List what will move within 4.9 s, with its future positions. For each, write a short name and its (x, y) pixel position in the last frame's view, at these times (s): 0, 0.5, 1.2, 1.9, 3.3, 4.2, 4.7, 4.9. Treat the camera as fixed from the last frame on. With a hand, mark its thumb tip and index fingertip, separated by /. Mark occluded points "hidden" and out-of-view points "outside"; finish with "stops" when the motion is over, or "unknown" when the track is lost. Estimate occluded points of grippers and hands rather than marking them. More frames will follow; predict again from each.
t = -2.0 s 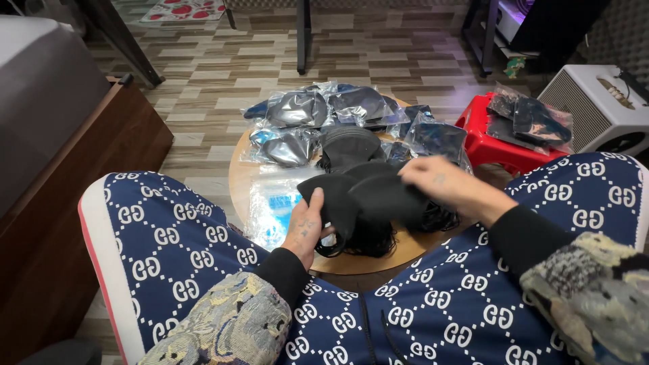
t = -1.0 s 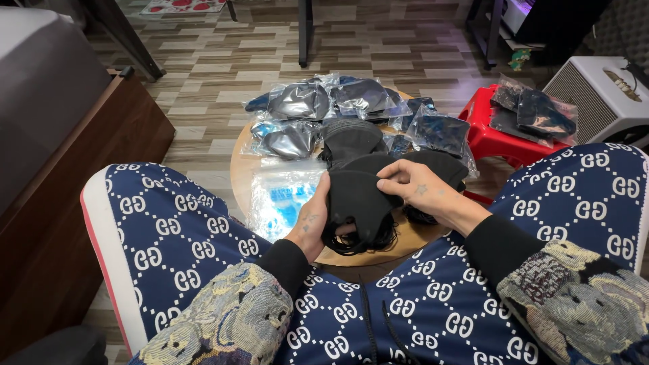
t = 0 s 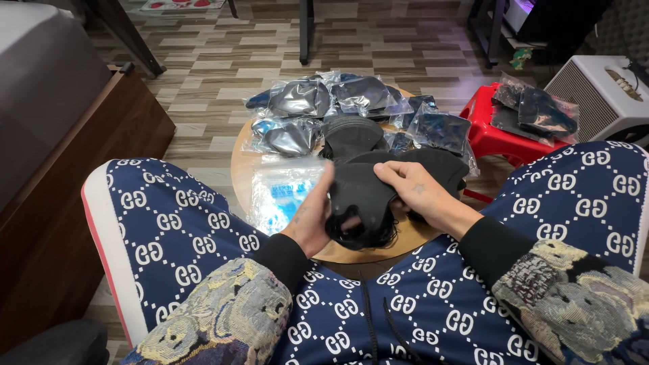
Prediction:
stack of black face masks: (363, 193) (337, 198) (343, 198) (328, 185) (359, 187) (343, 195) stops
left hand: (335, 164)/(356, 169) (332, 186)/(325, 194) (337, 183)/(330, 190) (319, 175)/(316, 178) (315, 156)/(337, 150) (330, 183)/(334, 190) (331, 180)/(325, 187) (330, 182)/(325, 188)
right hand: (377, 167)/(372, 182) (381, 180)/(384, 167) (388, 178)/(398, 155) (418, 160)/(416, 159) (376, 170)/(371, 183) (373, 163)/(376, 168) (384, 187)/(393, 153) (389, 179)/(397, 155)

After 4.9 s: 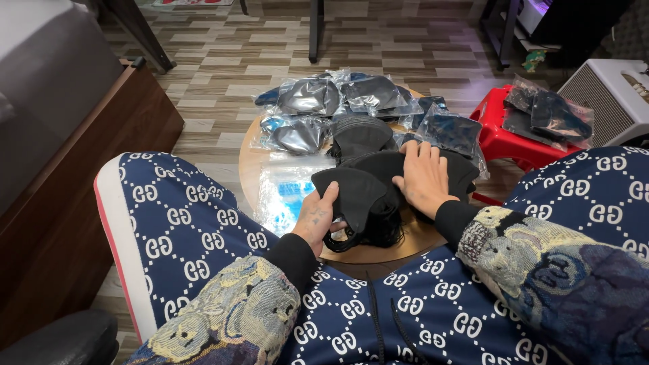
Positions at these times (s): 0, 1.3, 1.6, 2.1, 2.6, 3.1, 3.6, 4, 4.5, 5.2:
stack of black face masks: (349, 194) (360, 196) (364, 196) (370, 198) (370, 189) (372, 193) (346, 195) (351, 199) (349, 196) (358, 194)
left hand: (339, 179)/(333, 185) (346, 174)/(348, 179) (347, 167)/(352, 179) (357, 169)/(360, 183) (331, 155)/(353, 149) (341, 167)/(357, 177) (342, 184)/(338, 193) (346, 187)/(336, 194) (343, 183)/(333, 192) (355, 174)/(349, 179)
right hand: (397, 178)/(406, 154) (391, 180)/(385, 177) (388, 180)/(391, 178) (390, 183)/(394, 177) (386, 174)/(381, 187) (383, 169)/(378, 183) (392, 176)/(400, 155) (397, 182)/(406, 155) (406, 151)/(403, 147) (387, 178)/(385, 172)

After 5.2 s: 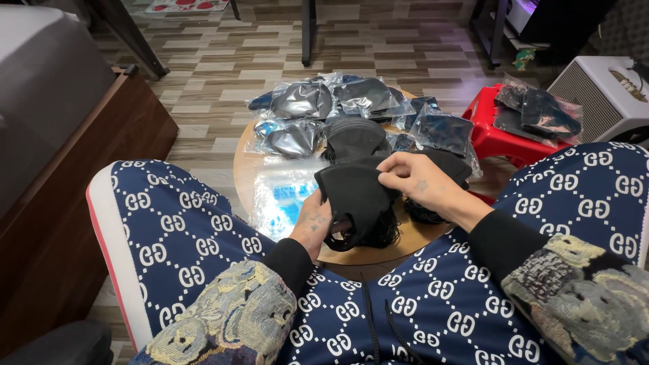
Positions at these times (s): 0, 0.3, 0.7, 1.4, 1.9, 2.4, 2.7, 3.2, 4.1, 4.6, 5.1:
stack of black face masks: (353, 198) (357, 197) (361, 197) (364, 192) (350, 198) (346, 197) (347, 197) (336, 187) (361, 191) (364, 193) (371, 179)
left hand: (349, 178)/(344, 183) (355, 177)/(349, 183) (345, 175)/(351, 187) (324, 160)/(345, 154) (338, 186)/(335, 194) (338, 183)/(324, 190) (337, 184)/(324, 190) (328, 174)/(315, 181) (335, 164)/(342, 182) (353, 173)/(345, 174) (343, 172)/(335, 181)
right hand: (381, 181)/(379, 174) (380, 178)/(385, 177) (379, 179)/(385, 172) (377, 169)/(371, 188) (376, 170)/(380, 181) (388, 184)/(395, 157) (389, 177)/(398, 160) (427, 153)/(429, 150) (383, 182)/(389, 178) (374, 182)/(376, 183) (374, 177)/(376, 178)

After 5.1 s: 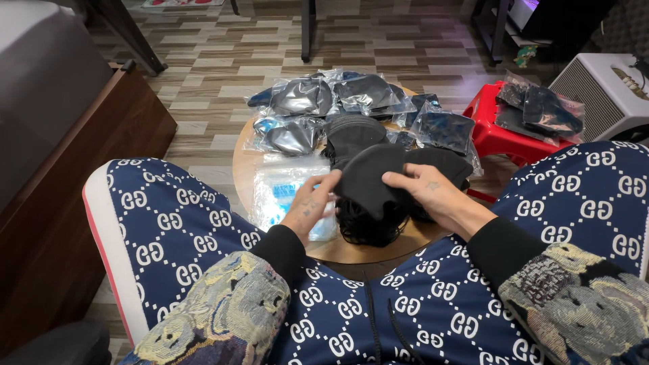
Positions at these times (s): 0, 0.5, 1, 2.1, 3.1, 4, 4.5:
stack of black face masks: (372, 177) (381, 175) (381, 173) (422, 123) (417, 158) (398, 183) (375, 172)
clear plastic zip bag: (291, 198) (291, 198) (297, 200) (355, 173) (369, 191) (370, 197) (373, 175)
left hand: (344, 171)/(336, 179) (319, 195)/(299, 188) (281, 192)/(255, 189) (349, 155)/(346, 155) (368, 176)/(367, 163) (385, 174)/(382, 159) (354, 176)/(344, 162)
right hand: (375, 176)/(377, 176) (384, 172)/(387, 177) (384, 171)/(390, 177) (426, 123)/(426, 112) (423, 159)/(417, 155) (400, 187)/(386, 180) (406, 174)/(399, 172)

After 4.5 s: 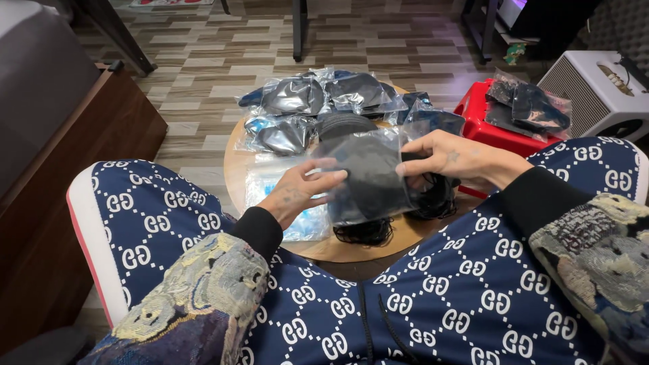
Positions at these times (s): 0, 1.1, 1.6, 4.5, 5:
stack of black face masks: (367, 172) (347, 160) (339, 148) hidden hidden
clear plastic zip bag: (365, 176) (346, 160) (339, 146) hidden hidden
left hand: (347, 177)/(337, 163) (340, 157)/(324, 154) (327, 144)/(318, 147) (350, 214)/(345, 205) (344, 210)/(337, 205)
right hand: (399, 174)/(391, 171) (381, 147)/(378, 151) (414, 131)/(412, 132) (646, 354)/(635, 338) unknown

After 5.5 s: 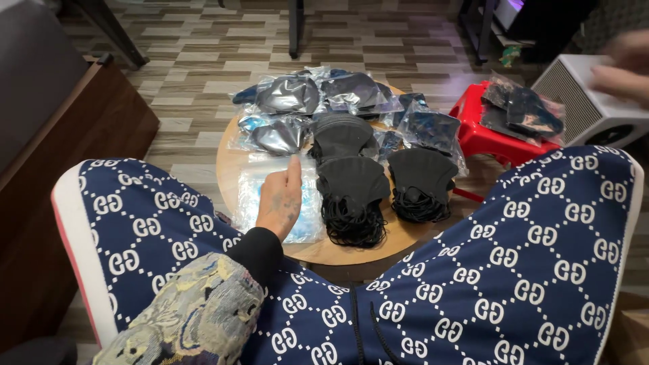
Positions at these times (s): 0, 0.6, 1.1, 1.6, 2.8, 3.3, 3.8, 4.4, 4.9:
small bunch of black face masks: (353, 180) (353, 180) (347, 182) (357, 180) (313, 198) (308, 193) (335, 205) (342, 204) (347, 197)
left hand: (295, 157)/(281, 191) (309, 171)/(297, 205) (307, 181)/(299, 209) (347, 171)/(330, 173) (308, 189)/(302, 186) (306, 178)/(300, 181) (333, 184)/(334, 191) (328, 172)/(331, 188) (314, 166)/(325, 160)
right hand: (583, 74)/(600, 84) (365, 186)/(370, 160) (371, 184)/(378, 162) (379, 167)/(374, 162) (373, 184)/(376, 163) (387, 147)/(387, 141) (350, 188)/(350, 181) (355, 183)/(356, 173) (362, 179)/(353, 182)

